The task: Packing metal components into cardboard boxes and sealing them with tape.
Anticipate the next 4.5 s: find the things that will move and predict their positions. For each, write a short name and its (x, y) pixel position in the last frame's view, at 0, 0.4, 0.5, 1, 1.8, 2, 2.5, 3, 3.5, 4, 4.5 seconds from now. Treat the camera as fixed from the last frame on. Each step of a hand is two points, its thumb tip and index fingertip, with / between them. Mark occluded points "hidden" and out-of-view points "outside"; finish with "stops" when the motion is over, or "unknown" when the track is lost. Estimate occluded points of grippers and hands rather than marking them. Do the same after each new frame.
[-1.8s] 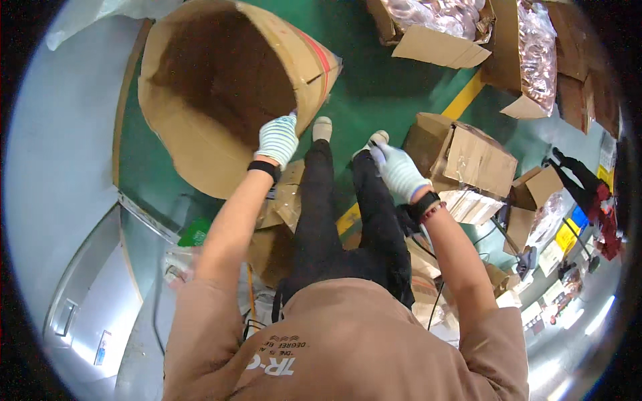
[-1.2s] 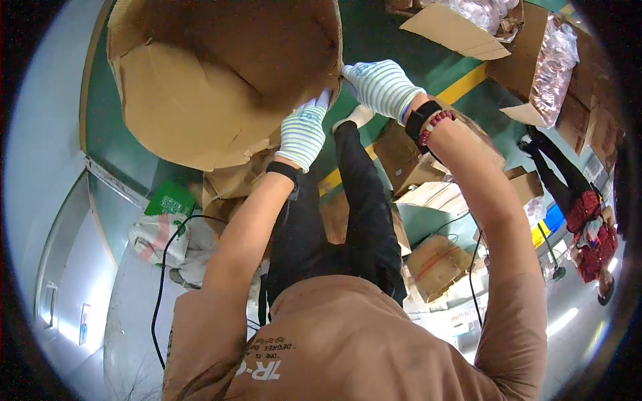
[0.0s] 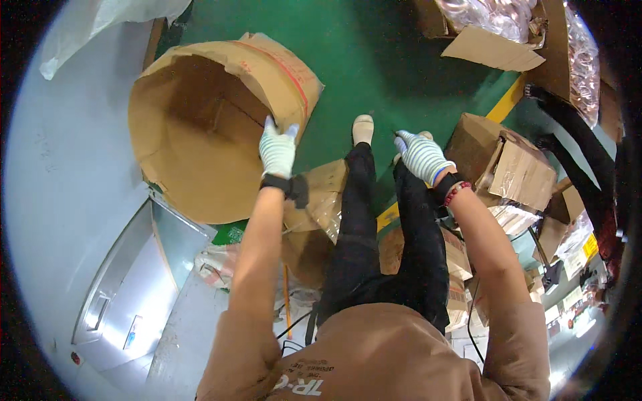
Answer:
empty cardboard box with red stripe: (221, 125) (237, 130) (231, 136) (235, 144) (238, 136) (239, 136) (243, 137) (243, 148) (280, 132) (278, 121) (317, 142)
small dark cutter blade: (397, 134) (312, 140) (300, 150) (298, 161) (307, 152) (307, 155) (357, 166) (406, 178) (449, 190) (457, 238) (463, 233)
left hand: (293, 125)/(271, 114) (304, 151)/(298, 153) (300, 162)/(294, 162) (301, 171)/(296, 163) (293, 187)/(288, 180) (293, 189)/(286, 182) (302, 196)/(300, 180) (318, 233)/(313, 214) (349, 124)/(341, 110) (256, 140)/(234, 131) (517, 155)/(527, 127)
right hand: (398, 141)/(401, 135) (321, 148)/(325, 144) (310, 157)/(315, 152) (309, 166)/(311, 162) (320, 157)/(317, 152) (320, 157)/(318, 153) (325, 157)/(315, 153) (356, 157)/(356, 157) (447, 195)/(442, 198) (454, 237)/(449, 234) (468, 230)/(464, 227)

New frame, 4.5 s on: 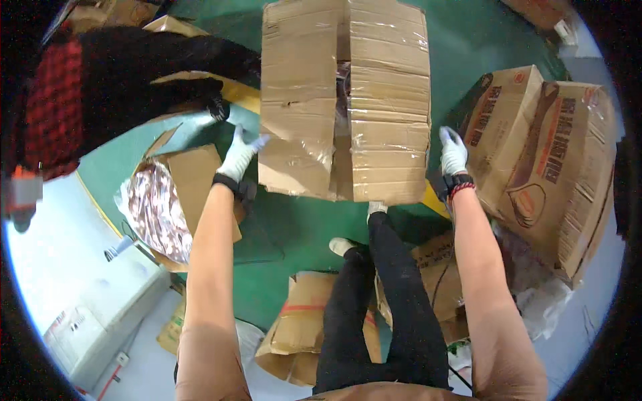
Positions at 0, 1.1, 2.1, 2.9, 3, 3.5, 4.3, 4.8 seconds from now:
small dark cutter blade: (450, 133) (417, 102) (416, 102) (417, 100) (411, 94) (420, 101) (416, 180) (407, 177)
worn cardboard box with taped flaps: (345, 102) (334, 95) (334, 102) (337, 106) (327, 103) (332, 108) (334, 116) (330, 103)
left hand: (268, 138)/(240, 122) (294, 121)/(262, 94) (253, 97)/(257, 108) (278, 118)/(255, 99) (287, 121)/(263, 100) (283, 111)/(266, 97) (287, 156)/(260, 139) (284, 162)/(257, 148)
right hand: (441, 128)/(443, 127) (404, 115)/(429, 95) (404, 115)/(427, 96) (403, 112)/(427, 93) (407, 115)/(431, 96) (405, 111)/(429, 94) (394, 187)/(420, 177) (391, 185)/(417, 173)

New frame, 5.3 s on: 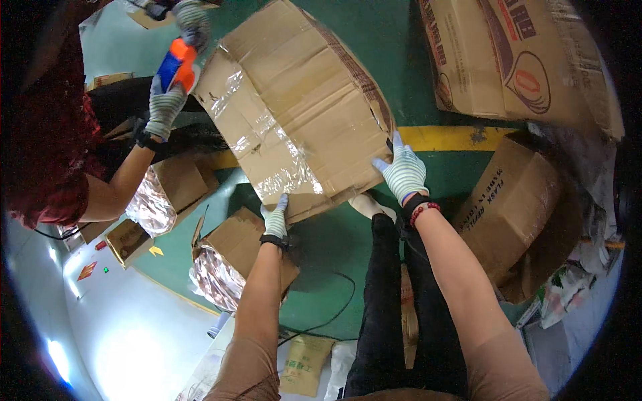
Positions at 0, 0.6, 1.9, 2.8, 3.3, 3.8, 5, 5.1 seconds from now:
worn cardboard box with taped flaps: (293, 112) (295, 112) (294, 120) (299, 135) (302, 126) stops
right hand: (380, 162)/(402, 133) (376, 162)/(398, 133) (379, 161)/(400, 132) (386, 176)/(396, 132) (388, 163)/(393, 131) (386, 171)/(398, 137) (381, 159)/(395, 135) (382, 160)/(397, 136)

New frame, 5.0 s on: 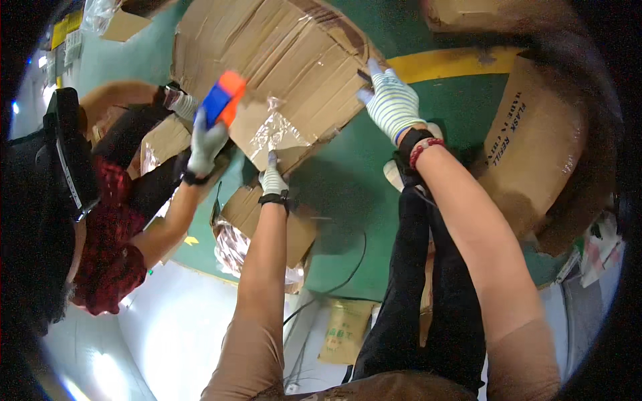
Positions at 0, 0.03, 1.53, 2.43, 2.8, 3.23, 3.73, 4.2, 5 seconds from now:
small dark cutter blade: (364, 76) (365, 76) (377, 88) (379, 90) hidden hidden hidden hidden hidden
worn cardboard box with taped flaps: (273, 72) (273, 74) (275, 81) (281, 86) (283, 81) (273, 86) (270, 86) (269, 91) (259, 96)
left hand: (271, 151)/(271, 162) (273, 150)/(272, 161) (281, 147)/(292, 148) (321, 139)/(311, 132) (309, 133)/(301, 126) (297, 135)/(289, 129) (295, 129)/(302, 132) (296, 126)/(304, 130) (326, 255)/(317, 228)
right hand: (362, 92)/(374, 62) (364, 92)/(376, 63) (357, 90)/(386, 75) (360, 95)/(387, 82) (357, 95)/(382, 82) (412, 164)/(412, 160) (425, 179)/(425, 172) (430, 183)/(431, 178) (495, 233)/(492, 241)

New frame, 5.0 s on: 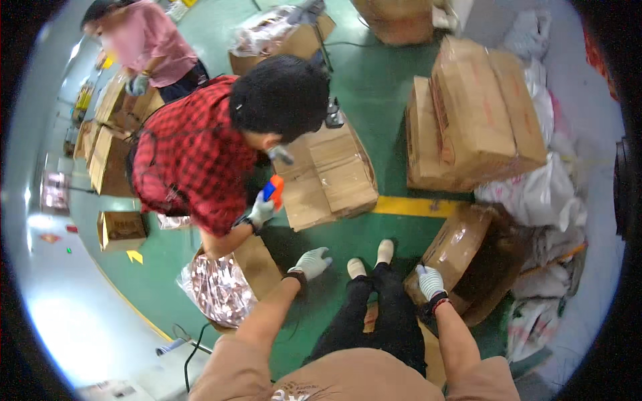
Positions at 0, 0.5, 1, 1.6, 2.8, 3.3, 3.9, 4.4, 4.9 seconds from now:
cardboard box of bagged copper rings: (229, 286) (229, 286) (229, 286) (229, 286) (229, 286) (229, 286) (229, 286) (229, 286) (243, 282)
left hand: (331, 259)/(326, 249) (279, 306)/(274, 302) (288, 347)/(285, 344) (201, 353)/(200, 341) unknown
right hand: (419, 264)/(418, 274) (374, 255)/(379, 259) (235, 290)/(244, 287) (177, 350)/(185, 345) (172, 355)/(176, 355) (170, 362)/(176, 360) (238, 333)/(248, 333) (301, 292)/(308, 289) (295, 256)/(298, 257)

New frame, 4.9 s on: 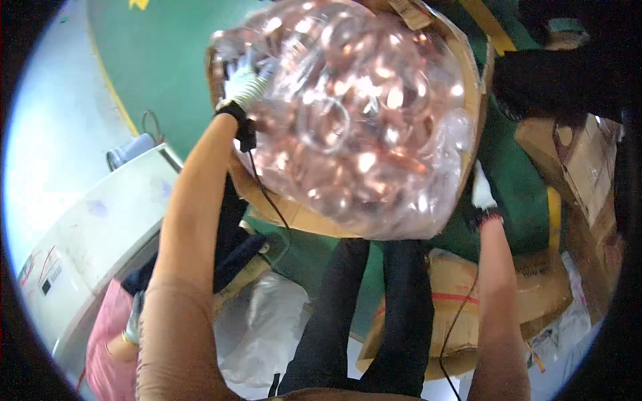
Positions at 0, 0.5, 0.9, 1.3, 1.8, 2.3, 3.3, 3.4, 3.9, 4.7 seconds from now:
cardboard box of bagged copper rings: (346, 120) (355, 135) (339, 122) (336, 125) (337, 131) (344, 154) (339, 181) (336, 171) (336, 141) (325, 89)
left hand: (276, 68)/(257, 52) (300, 101)/(282, 70) (231, 179)/(228, 179) (236, 183)/(250, 178) (268, 204)/(260, 187) (257, 188)/(261, 188) (260, 183)/(268, 198) (252, 189)/(260, 201) (219, 207)/(233, 196) (234, 56)/(231, 43)
right hand: (477, 161)/(465, 157) (492, 179)/(479, 172) (392, 235)/(401, 196) (405, 172)/(414, 125) (417, 160)/(420, 120) (433, 197)/(435, 187) (433, 245)/(429, 248) (442, 235)/(431, 234) (446, 200)/(434, 192) (311, 217)/(320, 215)

